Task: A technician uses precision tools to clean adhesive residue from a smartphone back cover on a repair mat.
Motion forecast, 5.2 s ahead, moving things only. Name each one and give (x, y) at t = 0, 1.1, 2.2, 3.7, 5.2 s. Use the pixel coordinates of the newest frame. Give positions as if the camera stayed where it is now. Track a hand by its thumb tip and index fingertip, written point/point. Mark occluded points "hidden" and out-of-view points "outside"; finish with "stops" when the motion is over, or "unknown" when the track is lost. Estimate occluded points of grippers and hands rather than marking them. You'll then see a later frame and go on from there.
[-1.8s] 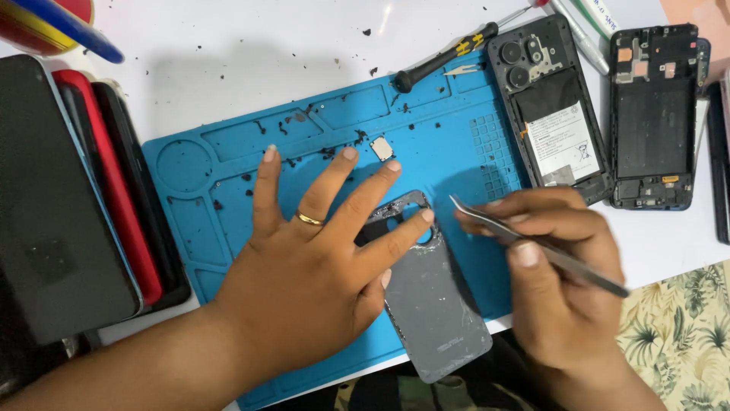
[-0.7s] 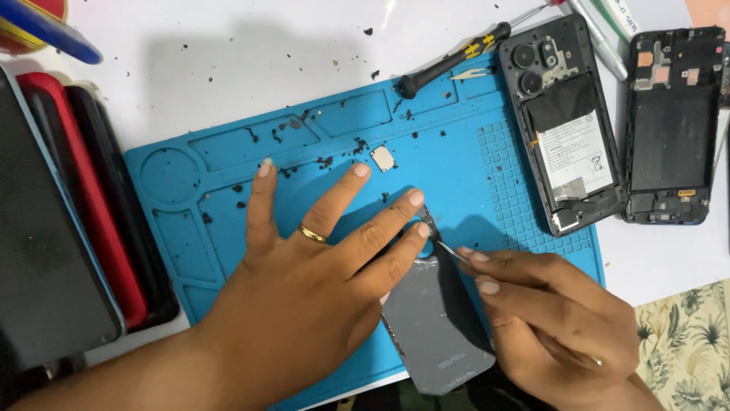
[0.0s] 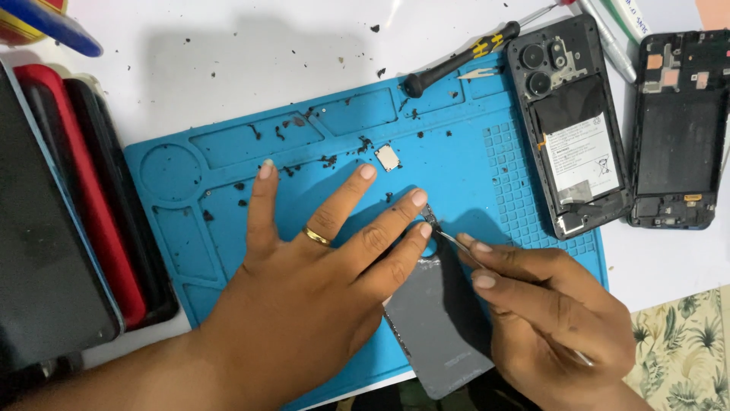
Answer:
gray smartphone back cover: (425, 299) (427, 301) (425, 302) (420, 301) (409, 302)
curved metal tweezers: (516, 297) (529, 298) (524, 289) (539, 307) (534, 300)
left hand: (385, 290)/(425, 234) (381, 289)/(424, 234) (382, 299)/(423, 237) (375, 289)/(414, 246) (380, 287)/(434, 264)
right hand: (494, 285)/(479, 280) (496, 278)/(496, 275) (483, 270)/(483, 261) (504, 288)/(511, 297) (497, 281)/(504, 295)

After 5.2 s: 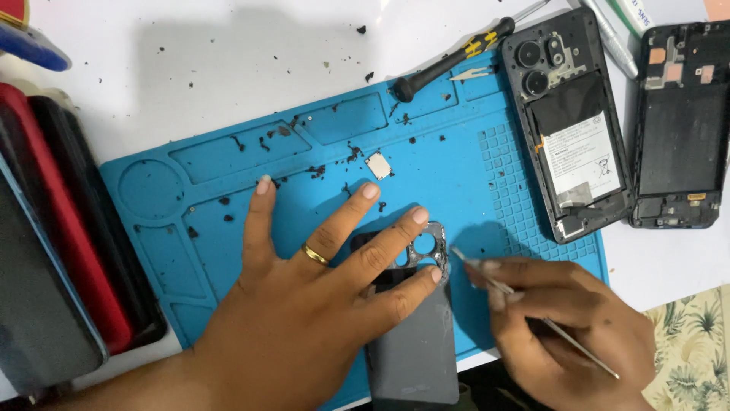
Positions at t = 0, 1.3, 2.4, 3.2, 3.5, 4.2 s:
curved metal tweezers: (536, 314) (537, 314) (534, 313) (546, 315) (535, 309) (507, 305)
left hand: (376, 301)/(432, 277) (357, 299)/(432, 280) (344, 300)/(432, 281) stops
right hand: (497, 295)/(505, 308) (498, 296)/(502, 306) (483, 298)/(494, 304) (493, 294)/(511, 297) (480, 288)/(514, 314) (487, 282)/(461, 272)

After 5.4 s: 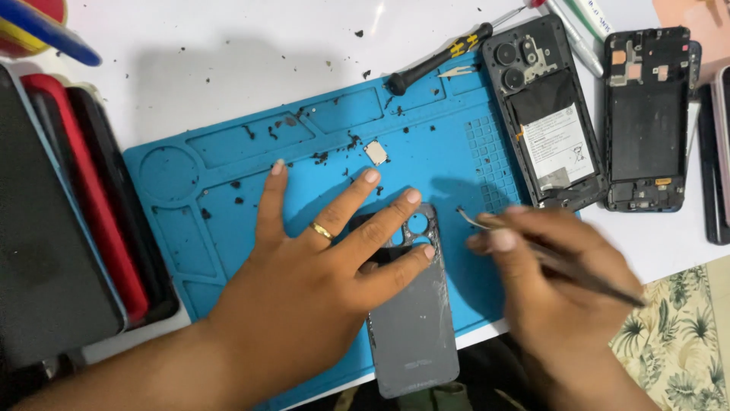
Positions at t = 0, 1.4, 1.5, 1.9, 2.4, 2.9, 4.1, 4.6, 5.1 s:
gray smartphone back cover: (404, 300) (420, 322) (420, 322) (424, 326) (410, 311) (409, 303) (416, 299) stops
curved metal tweezers: (550, 257) (604, 308) (603, 304) (596, 263) (529, 284) (518, 282) (503, 284) (534, 282) (513, 268)
left hand: (351, 273)/(425, 254) (357, 245)/(312, 292) (332, 234)/(329, 165) (429, 310)/(443, 244) (413, 313)/(429, 247) (410, 314)/(426, 243) stops
right hand: (497, 231)/(510, 216) (598, 295)/(592, 291) (598, 288)/(594, 287) (571, 255)/(574, 245) (496, 272)/(510, 277) (485, 268)/(498, 272) (471, 274)/(467, 256) (491, 263)/(491, 248) (471, 251)/(464, 235)

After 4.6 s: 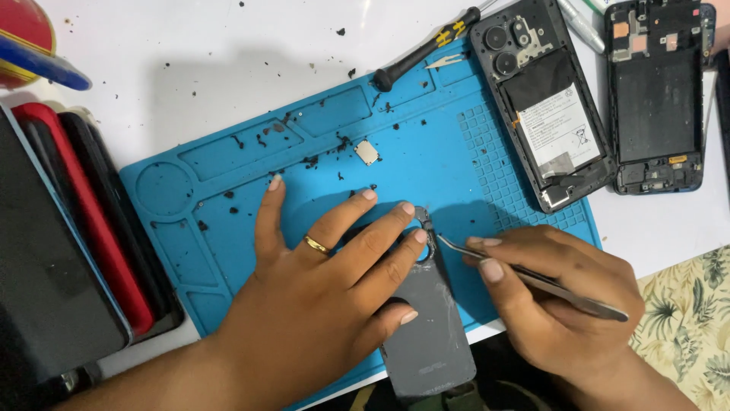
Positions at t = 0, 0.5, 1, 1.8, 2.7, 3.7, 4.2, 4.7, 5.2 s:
gray smartphone back cover: (412, 304) (411, 301) (411, 302) (411, 303) (413, 303) (415, 297) (409, 300) (394, 307) (396, 306)
curved metal tweezers: (532, 277) (509, 264) (515, 265) (512, 265) (542, 283) (557, 228) (527, 245) (539, 295) (534, 304)
left hand: (408, 321)/(422, 239) (407, 319)/(419, 241) (408, 321)/(419, 241) (407, 318)/(420, 241) (413, 322)/(416, 248) (342, 244)/(348, 217) (397, 304)/(419, 246) (364, 289)/(426, 265) (356, 291)/(428, 263)
right hand: (487, 260)/(487, 245) (465, 249)/(458, 233) (464, 243)/(460, 234) (464, 245)/(457, 231) (483, 265)/(490, 252) (505, 236)/(511, 228) (491, 255)/(486, 252) (507, 292)/(508, 297) (511, 307)/(502, 303)

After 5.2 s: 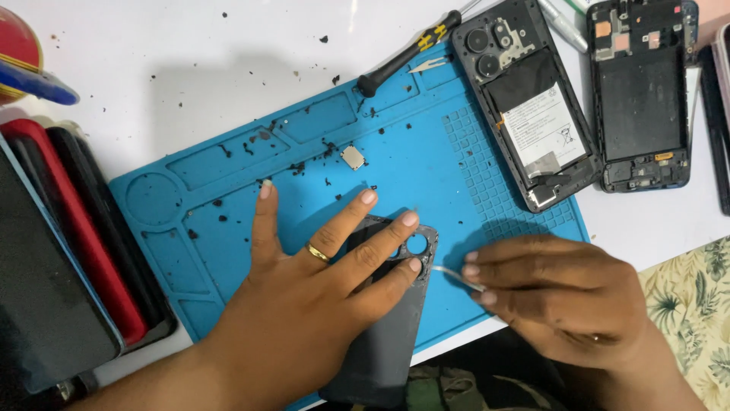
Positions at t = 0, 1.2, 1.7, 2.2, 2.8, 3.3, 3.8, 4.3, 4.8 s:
curved metal tweezers: (516, 305) (524, 289) (521, 294) (522, 297) (522, 296) (526, 300) (521, 299) (523, 291) (521, 276)
right hand: (493, 309)/(484, 305) (492, 287)/(497, 290) (492, 291)/(496, 298) (499, 296)/(493, 301) (496, 294)/(494, 302) (495, 300)/(494, 301) (499, 295)/(489, 300) (498, 284)/(495, 289) (490, 272)/(492, 280)

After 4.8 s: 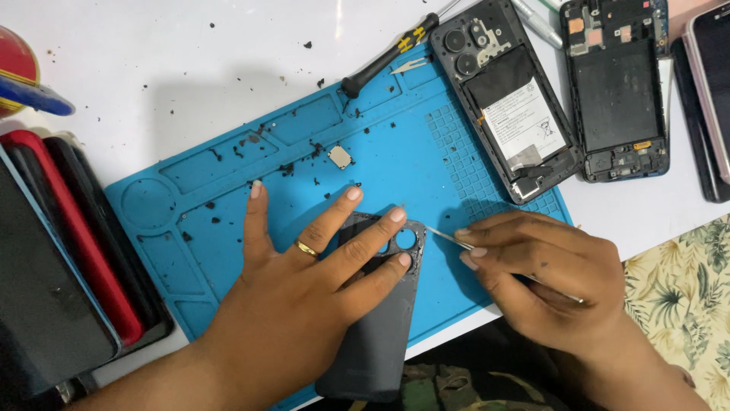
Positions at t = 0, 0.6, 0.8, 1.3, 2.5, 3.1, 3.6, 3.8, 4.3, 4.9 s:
curved metal tweezers: (504, 264) (513, 262) (512, 269) (513, 267) (478, 299) (492, 287) (508, 290) (502, 286) (486, 296) (521, 282)
right hand: (475, 261)/(477, 269) (471, 257)/(479, 257) (468, 265)/(476, 270) (466, 264)/(475, 267) (446, 295)/(447, 293) (452, 281)/(470, 288) (464, 277)/(480, 284) (461, 278)/(474, 286) (441, 284)/(448, 282) (465, 261)/(477, 268)

